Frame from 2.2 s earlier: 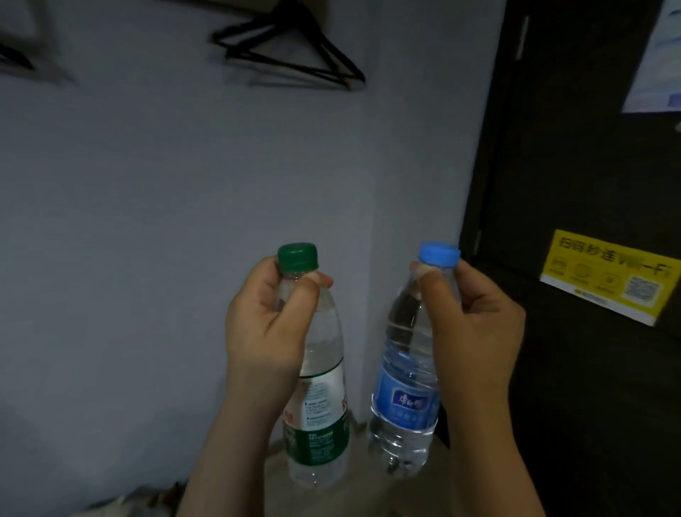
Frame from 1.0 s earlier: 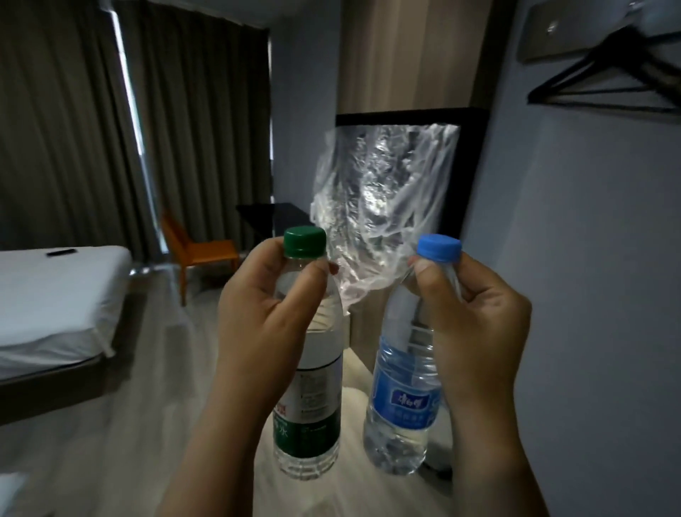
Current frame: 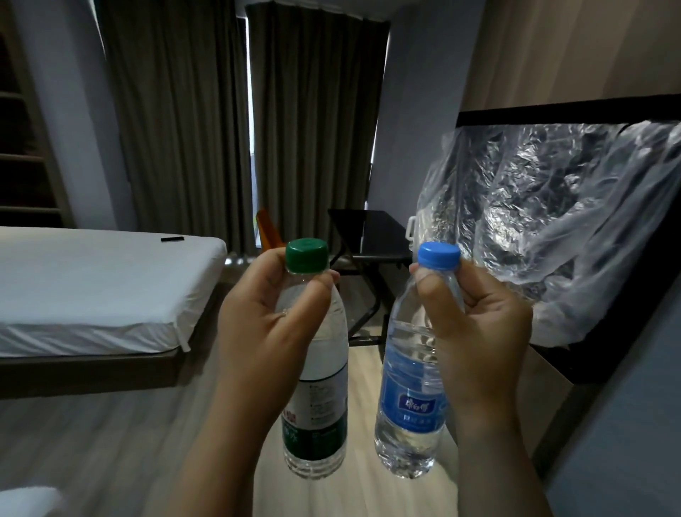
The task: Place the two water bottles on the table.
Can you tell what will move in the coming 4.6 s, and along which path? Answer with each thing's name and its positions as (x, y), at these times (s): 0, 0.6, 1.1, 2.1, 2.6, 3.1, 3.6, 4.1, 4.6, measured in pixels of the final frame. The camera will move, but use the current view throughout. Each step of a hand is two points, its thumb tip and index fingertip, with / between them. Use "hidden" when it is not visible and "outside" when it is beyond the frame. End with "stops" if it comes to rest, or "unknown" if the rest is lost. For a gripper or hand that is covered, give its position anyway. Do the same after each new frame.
green-capped water bottle: (316, 365) (276, 252) (287, 219) (295, 189) (309, 189) (321, 189) (325, 190) (331, 197) (341, 200)
blue-capped water bottle: (416, 365) (328, 244) (323, 210) (313, 180) (324, 180) (335, 182) (334, 182) (340, 187) (349, 193)
left hand: (330, 274)/(329, 262) (280, 194)/(280, 189) (291, 177)/(293, 174) (297, 162)/(297, 159) (312, 165)/(312, 163) (323, 168)/(322, 166) (326, 172)/(325, 171) (333, 180)/(333, 178) (342, 186)/(342, 183)
right hand: (425, 273)/(417, 269) (330, 196)/(330, 200) (324, 178)/(322, 176) (314, 163)/(314, 157) (325, 168)/(325, 162) (335, 170)/(336, 166) (335, 173)/(336, 169) (340, 179)/(342, 176) (348, 187)/(349, 183)

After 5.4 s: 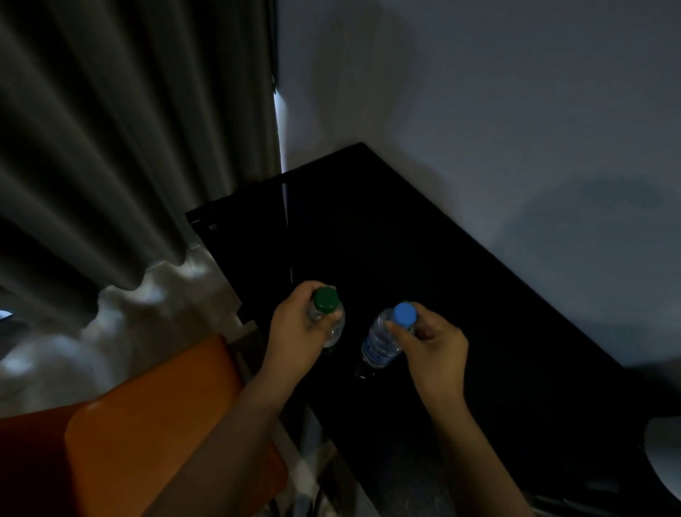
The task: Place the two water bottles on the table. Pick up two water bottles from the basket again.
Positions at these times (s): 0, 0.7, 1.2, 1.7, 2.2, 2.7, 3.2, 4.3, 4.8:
left hand: (338, 308)/(333, 291) (332, 305)/(327, 289) (334, 307)/(325, 268) (375, 363)/(397, 326) outside unknown
right hand: (389, 326)/(397, 301) (393, 322)/(398, 300) (402, 357)/(414, 321) (433, 487)/(451, 464) outside unknown

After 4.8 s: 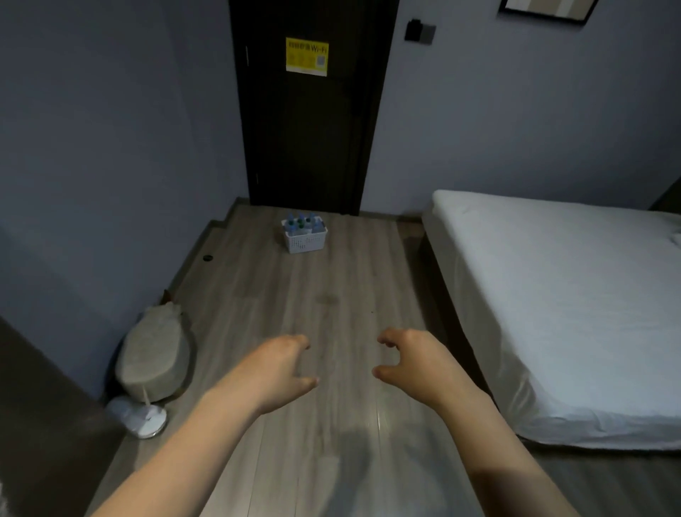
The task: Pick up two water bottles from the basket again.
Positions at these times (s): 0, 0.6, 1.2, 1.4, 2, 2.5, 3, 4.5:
left hand: (322, 374)/(312, 340) (338, 238)/(331, 227) (328, 180)/(323, 177) (328, 168)/(322, 167) (329, 146)/(325, 145) (319, 142)/(317, 142) (302, 144)/(299, 146) (297, 223)/(293, 220)
right hand: (374, 369)/(377, 332) (373, 233)/(372, 220) (354, 184)/(354, 178) (349, 173)/(350, 168) (349, 148)/(348, 145) (339, 145)/(337, 143) (323, 145)/(323, 145) (310, 217)/(307, 215)

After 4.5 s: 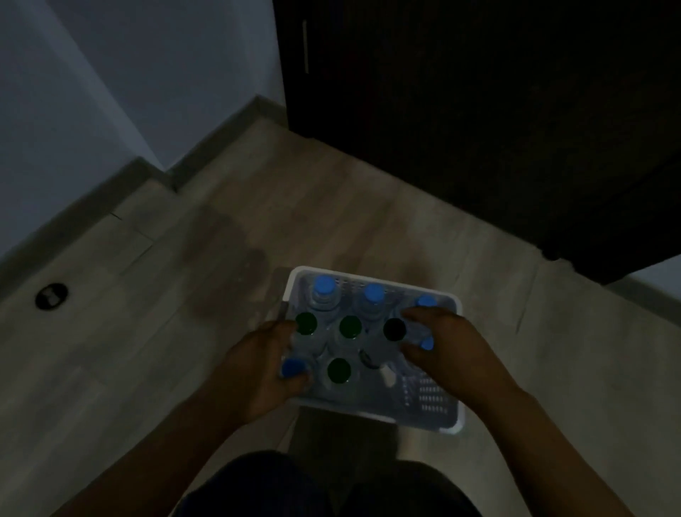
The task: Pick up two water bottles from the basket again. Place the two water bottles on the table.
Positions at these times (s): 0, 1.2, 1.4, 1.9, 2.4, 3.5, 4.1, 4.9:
blue-capped water bottle: (295, 371) (302, 387) (302, 388) (294, 379) (292, 276) hidden hidden hidden
green-capped water bottle: (382, 344) (379, 354) (382, 357) (402, 345) (472, 208) hidden hidden hidden
left hand: (313, 375)/(309, 335) (318, 381)/(312, 361) (318, 378)/(315, 363) (315, 349)/(308, 341) (340, 156)/(322, 194) unknown
right hand: (400, 346)/(399, 316) (383, 346)/(383, 329) (386, 350)/(389, 332) (412, 323)/(415, 303) (533, 78)/(518, 76) unknown

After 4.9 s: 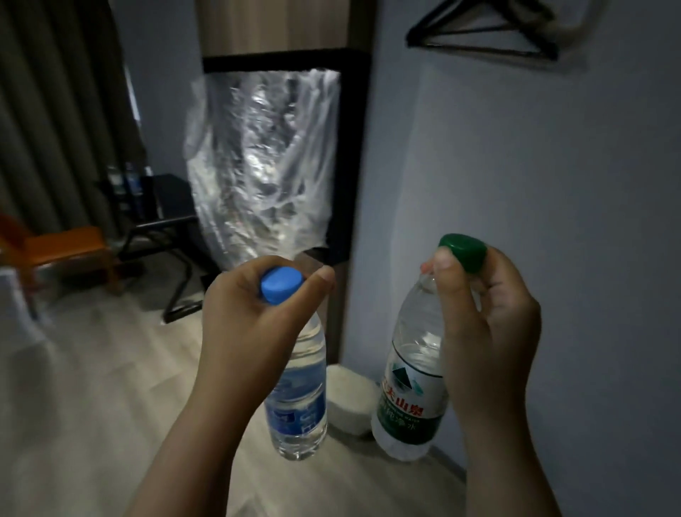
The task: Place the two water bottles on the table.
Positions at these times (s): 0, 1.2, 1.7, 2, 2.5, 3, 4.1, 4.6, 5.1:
blue-capped water bottle: (296, 371) (79, 217) (17, 184) (36, 172) (60, 153) (49, 141) (76, 141) (79, 144) (103, 155)
green-capped water bottle: (421, 355) (137, 200) (66, 170) (76, 160) (90, 143) (74, 135) (95, 134) (92, 136) (117, 151)
left hand: (331, 272)/(319, 290) (80, 172)/(82, 187) (22, 146)/(25, 161) (40, 140)/(42, 151) (61, 128)/(62, 136) (53, 120)/(53, 131) (80, 126)/(78, 134) (88, 135)/(86, 138) (112, 151)/(110, 150)
right hand: (450, 256)/(433, 258) (129, 162)/(127, 164) (61, 137)/(62, 143) (69, 132)/(70, 137) (84, 122)/(85, 124) (74, 116)/(74, 118) (94, 123)/(94, 123) (94, 131)/(96, 129) (117, 150)/(119, 146)

